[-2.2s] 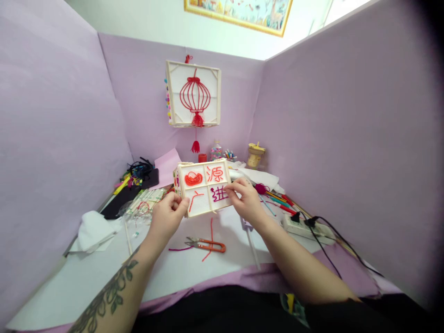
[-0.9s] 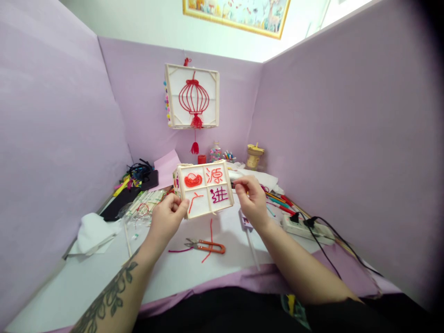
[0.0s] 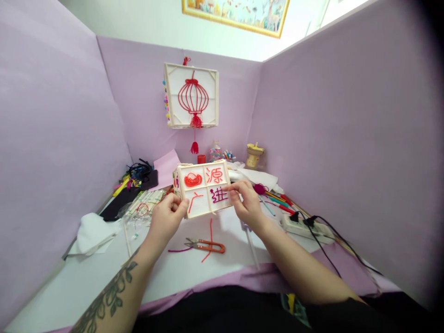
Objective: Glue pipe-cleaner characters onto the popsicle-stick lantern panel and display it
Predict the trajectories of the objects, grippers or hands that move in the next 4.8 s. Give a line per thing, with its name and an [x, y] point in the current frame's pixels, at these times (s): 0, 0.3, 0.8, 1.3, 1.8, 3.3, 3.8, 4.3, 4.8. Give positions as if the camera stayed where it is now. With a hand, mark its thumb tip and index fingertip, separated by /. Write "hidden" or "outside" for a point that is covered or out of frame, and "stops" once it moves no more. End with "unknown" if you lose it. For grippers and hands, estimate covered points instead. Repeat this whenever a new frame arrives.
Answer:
right hand: [233, 191]/[227, 191] [230, 191]/[225, 191] [232, 190]/[226, 190] [233, 194]/[226, 195] [234, 194]/[228, 195] [242, 195]/[238, 199] [266, 218]/[270, 222] [270, 222]/[272, 224] [283, 232]/[279, 229]

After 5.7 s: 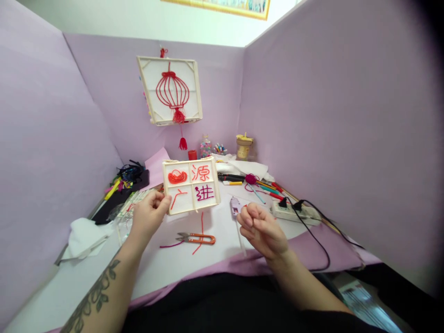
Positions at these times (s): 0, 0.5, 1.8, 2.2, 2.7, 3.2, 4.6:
popsicle-stick lantern with Chinese characters: [191, 184] [191, 185] [191, 185] [191, 186] [192, 187] [192, 187] [191, 194]
left hand: [170, 197]/[165, 204] [169, 197]/[165, 205] [170, 198]/[165, 205] [171, 198]/[166, 205] [171, 198]/[166, 206] [171, 198]/[166, 206] [181, 211]/[175, 218]
right hand: [254, 222]/[257, 220] [256, 221]/[256, 220] [251, 222]/[252, 222] [227, 224]/[218, 215] [222, 220]/[212, 214] [221, 221]/[213, 218] [209, 154]/[205, 155]

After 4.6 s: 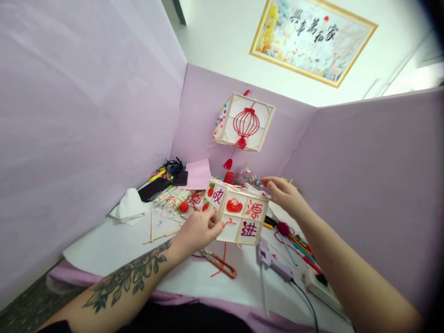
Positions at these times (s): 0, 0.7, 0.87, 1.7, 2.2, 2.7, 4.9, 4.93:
popsicle-stick lantern with Chinese characters: [236, 212] [237, 214] [240, 214] [248, 194] [251, 191] [244, 184] [233, 182] [233, 182]
left hand: [221, 223]/[213, 227] [220, 224]/[210, 228] [220, 223]/[211, 228] [218, 217]/[212, 220] [216, 217]/[212, 220] [213, 212]/[212, 214] [203, 207]/[196, 188] [201, 204]/[192, 186]
right hand: [264, 184]/[257, 183] [247, 163]/[245, 161] [261, 137]/[265, 133] [309, 51]/[294, 72] [310, 37]/[294, 70] [290, 90]/[279, 85] unknown

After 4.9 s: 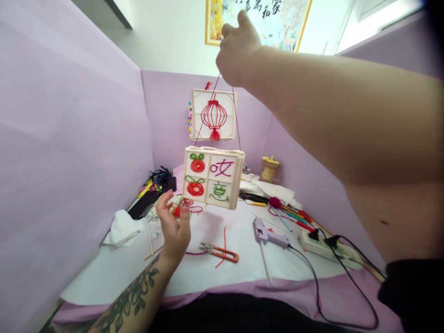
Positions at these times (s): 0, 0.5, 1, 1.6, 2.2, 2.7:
popsicle-stick lantern with Chinese characters: [214, 177] [216, 167] [210, 188] [229, 182] [229, 198] [226, 196]
left hand: [184, 208]/[172, 193] [182, 199]/[171, 188] [168, 201]/[173, 186] [202, 202]/[200, 199] [217, 220]/[214, 218] [207, 217]/[205, 217]
right hand: [211, 71]/[220, 87] [231, 56]/[235, 31] [222, 42]/[197, 17] [237, 66]/[216, 52] [236, 117]/[233, 116] [227, 125]/[226, 126]

